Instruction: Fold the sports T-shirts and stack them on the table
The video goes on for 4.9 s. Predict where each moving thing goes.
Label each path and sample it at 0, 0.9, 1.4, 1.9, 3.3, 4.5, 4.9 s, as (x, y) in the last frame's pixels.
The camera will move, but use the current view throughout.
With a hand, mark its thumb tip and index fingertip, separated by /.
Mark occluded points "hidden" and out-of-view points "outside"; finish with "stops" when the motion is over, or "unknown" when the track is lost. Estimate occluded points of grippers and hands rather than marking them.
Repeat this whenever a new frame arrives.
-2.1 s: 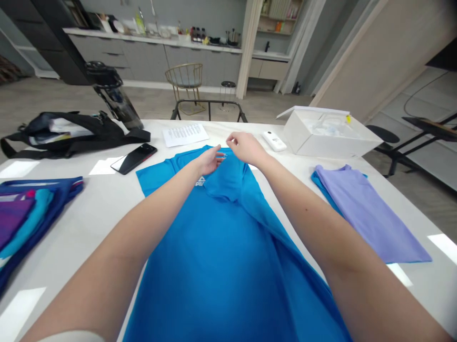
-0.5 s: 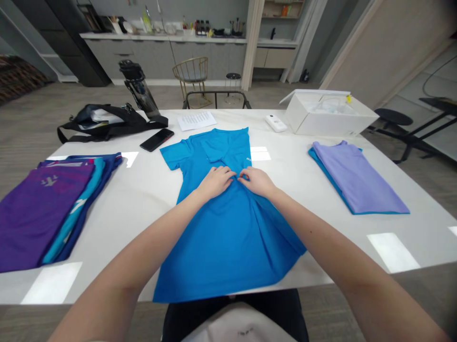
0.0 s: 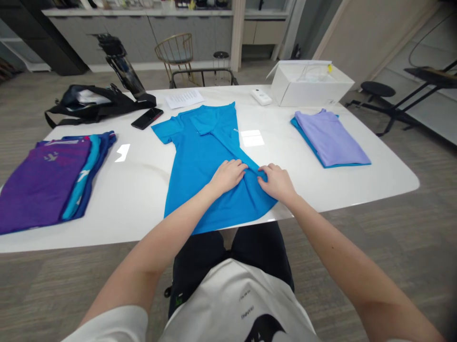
plain bright blue T-shirt: (214, 163) (213, 168) (209, 167) (209, 168) (212, 175) (213, 169) (219, 178)
left hand: (244, 173)/(246, 170) (230, 195)/(243, 191) (220, 216)/(225, 212) (217, 216)/(224, 211) (191, 143)/(194, 140) (196, 79)/(197, 85) (207, 112)/(209, 109)
right hand: (260, 177)/(259, 171) (271, 207)/(265, 199) (267, 216)/(258, 207) (268, 217)/(261, 214) (201, 131)/(200, 132) (210, 97)/(209, 98) (231, 119)/(236, 123)

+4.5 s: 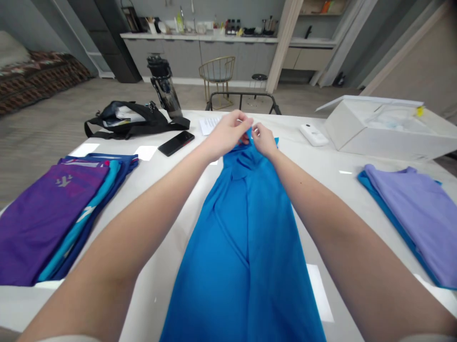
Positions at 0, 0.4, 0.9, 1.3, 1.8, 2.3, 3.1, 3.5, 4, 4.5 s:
plain bright blue T-shirt: (243, 233) (246, 237) (248, 229) (252, 228) (254, 244) (258, 250) (270, 269) (269, 262) (276, 273) (276, 279)
left hand: (247, 119)/(245, 125) (245, 149)/(247, 143) (238, 136)/(237, 133) (241, 146)/(240, 138) (245, 201)/(240, 199) (229, 239)/(229, 231) outside outside outside outside
right hand: (253, 132)/(251, 133) (274, 162)/(279, 166) (281, 155)/(280, 157) (276, 151)/(279, 145) (255, 199)/(249, 197) (248, 216)/(244, 213) (255, 284)/(246, 275) (286, 323)/(266, 306) outside outside

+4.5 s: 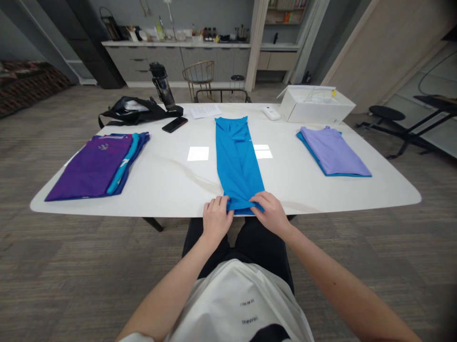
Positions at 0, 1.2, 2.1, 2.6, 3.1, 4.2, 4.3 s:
plain bright blue T-shirt: (238, 163) (238, 167) (239, 148) (236, 150) (238, 129) (235, 141) (234, 140)
left hand: (228, 208)/(229, 201) (211, 213)/(220, 214) (221, 159)/(222, 160) (223, 152)/(219, 153) (223, 105)/(221, 107) (230, 119)/(231, 115) (234, 123)/(234, 120)
right hand: (252, 204)/(248, 202) (267, 208)/(257, 211) (264, 160)/(262, 162) (250, 153)/(255, 155) (258, 110)/(260, 115) (239, 118)/(239, 116) (236, 121)/(235, 119)

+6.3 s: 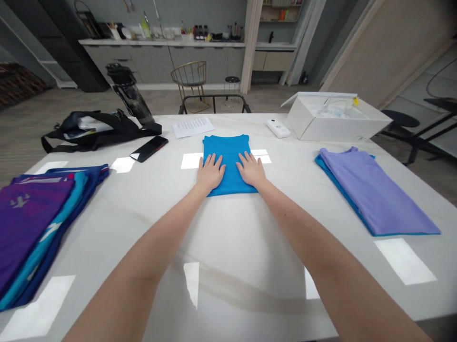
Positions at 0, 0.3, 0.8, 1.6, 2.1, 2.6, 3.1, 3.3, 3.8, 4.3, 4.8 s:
plain bright blue T-shirt: (228, 164) (228, 164) (228, 164) (228, 164) (229, 166) (231, 188) (231, 248) (231, 246) (231, 236) (232, 238) (264, 257)
left hand: (224, 165)/(222, 155) (230, 171)/(234, 164) (232, 184)/(226, 170) (220, 209)/(212, 191) (201, 200)/(206, 195) (202, 226)/(203, 224) (194, 301)/(199, 291) (191, 243)/(195, 233) (202, 191)/(198, 183) (202, 190)/(199, 188) (230, 192)/(229, 186)
right hand: (237, 162)/(239, 153) (233, 169)/(231, 160) (239, 180)/(243, 168) (250, 203)/(254, 189) (265, 195)/(259, 188) (270, 221)/(266, 220) (284, 298)/(277, 288) (268, 248)/(266, 233) (248, 187)/(251, 174) (248, 188)/(250, 185) (347, 229)/(340, 218)

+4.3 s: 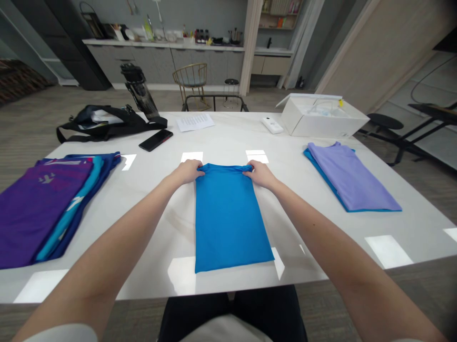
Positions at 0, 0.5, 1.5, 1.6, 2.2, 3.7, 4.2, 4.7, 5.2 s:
plain bright blue T-shirt: (230, 216) (257, 217) (410, 209) (430, 200) (348, 182) (358, 179) stops
purple printed sports T-shirt: (36, 207) (36, 207) (36, 207) (36, 207) (36, 207) (36, 207) (36, 207) (53, 208) (73, 197)
left hand: (205, 174)/(202, 172) (229, 161)/(229, 160) (380, 168)/(371, 171) (394, 156)/(384, 159) (314, 148)/(311, 146) (281, 205)/(283, 205) (160, 197)/(167, 195) (58, 208)/(58, 204) (70, 207)/(77, 207)
right hand: (244, 173)/(246, 171) (313, 185)/(310, 180) outside outside (349, 154)/(355, 149) (318, 199)/(313, 199) (204, 186)/(203, 186) (112, 187)/(106, 186) (106, 188)/(101, 190)

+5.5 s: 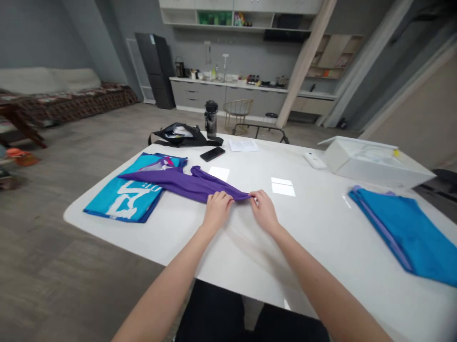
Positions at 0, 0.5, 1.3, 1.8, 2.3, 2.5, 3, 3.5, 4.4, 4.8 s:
purple printed sports T-shirt: (189, 185) (281, 222) (300, 241) (281, 252) (304, 239) (316, 236) (286, 230) (277, 230) (274, 223) (275, 213)
left hand: (232, 202)/(232, 202) (312, 246)/(312, 245) (250, 245)/(247, 248) (241, 210)/(237, 204) (273, 198)/(273, 199) (293, 207)/(294, 209) (202, 187)/(199, 188) (231, 202)/(227, 199) (234, 185)/(231, 180) (237, 174)/(233, 174)
right hand: (252, 198)/(247, 198) (355, 249)/(342, 239) (293, 261)/(293, 264) (269, 220)/(269, 210) (272, 241)/(273, 241) (282, 235)/(281, 238) (264, 203)/(265, 198) (271, 198)/(270, 200) (291, 195)/(293, 190) (300, 187)/(301, 190)

